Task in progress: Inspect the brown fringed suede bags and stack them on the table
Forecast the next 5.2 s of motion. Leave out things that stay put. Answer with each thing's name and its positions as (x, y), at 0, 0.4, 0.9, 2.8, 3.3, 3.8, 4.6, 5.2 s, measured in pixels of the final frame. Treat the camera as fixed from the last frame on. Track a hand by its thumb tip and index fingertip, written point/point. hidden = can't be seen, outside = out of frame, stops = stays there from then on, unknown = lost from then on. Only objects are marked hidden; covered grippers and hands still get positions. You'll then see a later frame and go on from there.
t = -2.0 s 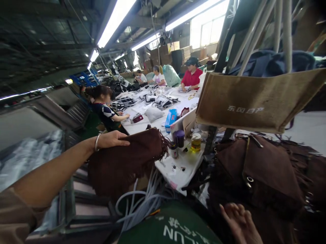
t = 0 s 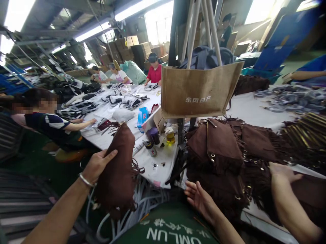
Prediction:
brown fringed suede bag: (117, 169) (150, 166) (127, 155) hidden (151, 160) (97, 172) (77, 179) (111, 177)
left hand: (117, 153)/(118, 149) (142, 150)/(143, 147) (123, 145)/(123, 143) unknown
right hand: (198, 182)/(190, 184) (177, 163)/(173, 169) (214, 201)/(208, 205) (219, 195)/(212, 203) (179, 161)/(173, 158) (188, 179)/(185, 183) (182, 173)/(183, 177) (158, 157)/(158, 164)

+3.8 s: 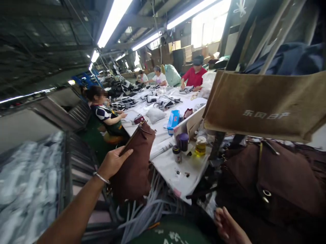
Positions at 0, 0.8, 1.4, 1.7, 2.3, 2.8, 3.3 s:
brown fringed suede bag: (135, 163) (119, 162) (144, 171) (138, 170) (134, 182) (132, 201) (119, 166)
left hand: (133, 151)/(133, 146) (118, 146)/(118, 146) (140, 158)/(144, 153) (134, 155)/(137, 150) (128, 166)/(134, 161) (129, 184)/(132, 184) (111, 152)/(115, 148)
right hand: (224, 208)/(218, 211) (215, 196)/(215, 201) (190, 167)/(189, 175) (229, 209)/(233, 225) (177, 169)/(174, 172) (220, 228)/(216, 231) (217, 196)/(212, 192)

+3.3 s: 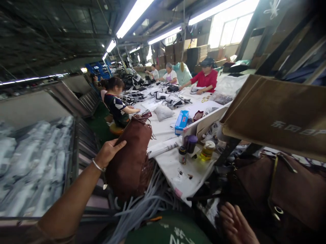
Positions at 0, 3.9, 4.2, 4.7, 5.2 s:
brown fringed suede bag: (131, 157) (130, 152) (149, 166) (141, 158) (152, 158)
left hand: (126, 143)/(128, 139) (124, 138)/(128, 137) (145, 145)/(150, 144) (133, 139)/(135, 139) (138, 144)/(141, 142)

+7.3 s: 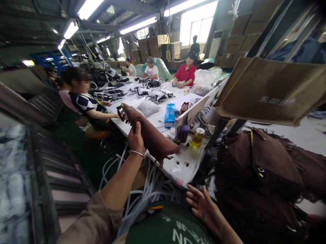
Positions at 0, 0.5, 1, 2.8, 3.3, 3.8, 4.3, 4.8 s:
brown fringed suede bag: (150, 136) (160, 156) (140, 138) hidden (149, 132) (162, 138) (167, 155) (204, 163)
left hand: (138, 123)/(139, 122) (149, 135)/(149, 135) (129, 126)/(129, 125) unknown
right hand: (202, 186)/(189, 186) (203, 179)/(205, 193) (211, 190)/(200, 186) (225, 191)/(208, 172) (266, 208)/(263, 218) (222, 162)/(225, 176) (231, 166)/(215, 158) (284, 210)/(281, 205)

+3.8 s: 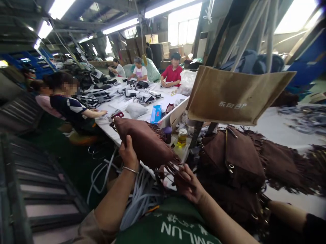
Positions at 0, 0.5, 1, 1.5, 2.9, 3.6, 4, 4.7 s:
brown fringed suede bag: (145, 142) (150, 157) (189, 163) (287, 137) (279, 159) stops
brown fringed suede bag: (232, 155) (232, 155) (232, 155) (232, 155) (251, 163) (213, 174) (200, 176) (183, 176)
left hand: (127, 137)/(127, 134) (145, 154)/(143, 150) (205, 156)/(206, 150) outside (298, 161)/(285, 157) (227, 159)/(227, 154) (211, 163)/(216, 158) (211, 171)/(205, 170)
right hand: (185, 166)/(187, 179) (195, 168)/(186, 160) (239, 204)/(239, 199) (274, 224)/(264, 215) (306, 182)/(301, 176) outside (231, 241)/outside (261, 226)/(249, 205)

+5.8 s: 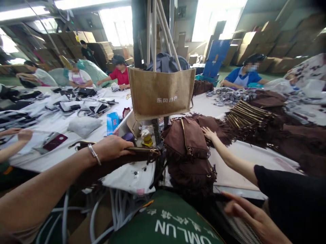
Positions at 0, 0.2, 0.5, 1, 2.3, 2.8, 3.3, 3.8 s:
brown fringed suede bag: (115, 163) (117, 172) (122, 196) (127, 193) (124, 172) (131, 172) (137, 172) hidden
right hand: (229, 203)/(220, 191) (199, 189)/(198, 156) (206, 232)/(202, 224) (212, 150)/(203, 153) (213, 194)/(214, 209) (211, 205)/(210, 208) (182, 197)/(178, 189) (194, 171)/(187, 162)

